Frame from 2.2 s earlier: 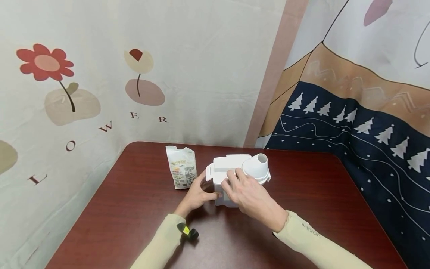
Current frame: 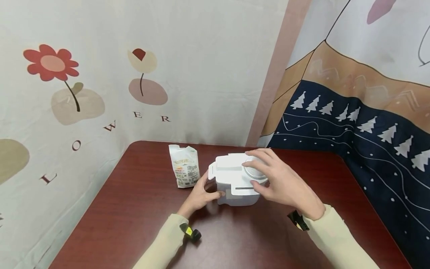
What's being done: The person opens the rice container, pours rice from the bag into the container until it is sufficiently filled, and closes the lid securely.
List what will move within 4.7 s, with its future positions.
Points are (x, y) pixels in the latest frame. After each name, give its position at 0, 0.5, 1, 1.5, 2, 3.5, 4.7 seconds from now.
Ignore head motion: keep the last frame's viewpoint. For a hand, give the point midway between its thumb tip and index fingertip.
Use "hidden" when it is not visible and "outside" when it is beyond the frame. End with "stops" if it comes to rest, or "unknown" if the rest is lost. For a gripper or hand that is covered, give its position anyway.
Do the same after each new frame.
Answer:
right hand: (242, 174) (256, 162) (258, 163) (257, 169) (254, 168) (250, 176) (245, 181)

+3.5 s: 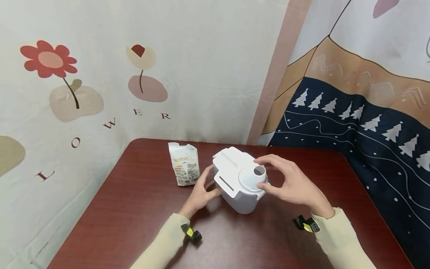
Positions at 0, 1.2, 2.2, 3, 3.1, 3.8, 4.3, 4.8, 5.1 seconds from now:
left hand: (214, 176) (216, 174) (223, 185) (221, 184) (221, 184) (221, 186) stops
right hand: (250, 175) (245, 180) (240, 181) (236, 181) (235, 182) (234, 188) (235, 186) (235, 180) (235, 178)

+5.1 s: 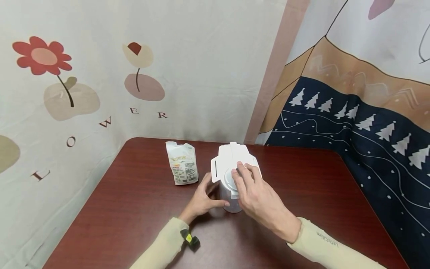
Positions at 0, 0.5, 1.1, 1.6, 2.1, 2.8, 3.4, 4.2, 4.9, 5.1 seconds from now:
right hand: (233, 177) (232, 177) (231, 178) (232, 181) (233, 188) (229, 188) (235, 164) (234, 147) (226, 148) (226, 150)

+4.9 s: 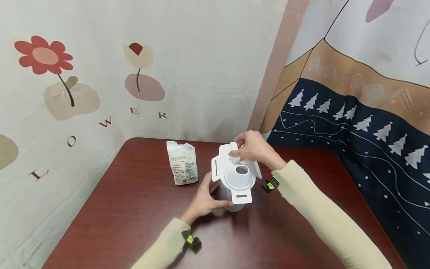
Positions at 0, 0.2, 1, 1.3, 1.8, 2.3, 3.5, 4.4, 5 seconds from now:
clear plastic rice container: (231, 201) (231, 201) (230, 199) (231, 194) (234, 181) stops
white lid with spout: (236, 170) (236, 170) (236, 170) (239, 168) (256, 159) (278, 160) (286, 182) (287, 187) (289, 184)
right hand: (226, 148) (227, 150) (229, 147) (232, 144) (254, 136) (276, 137) (283, 164) (286, 170) (285, 167)

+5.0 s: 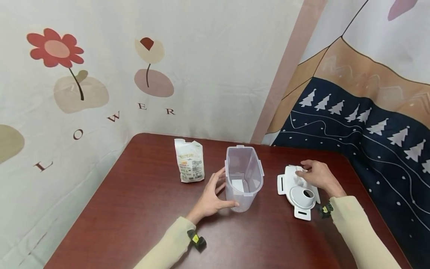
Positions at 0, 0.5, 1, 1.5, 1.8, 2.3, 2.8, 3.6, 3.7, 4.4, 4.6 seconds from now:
right hand: (294, 169) (290, 161) (272, 163) (257, 173) (252, 176) (248, 178) stops

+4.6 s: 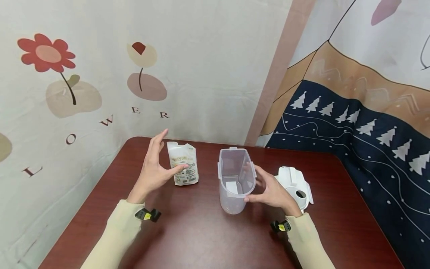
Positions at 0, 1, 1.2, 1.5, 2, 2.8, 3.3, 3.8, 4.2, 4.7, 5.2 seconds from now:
left hand: (171, 149) (178, 166) (179, 167) (178, 169) (179, 169) (180, 172) (178, 173) (177, 172) (177, 170) (174, 167) (177, 165)

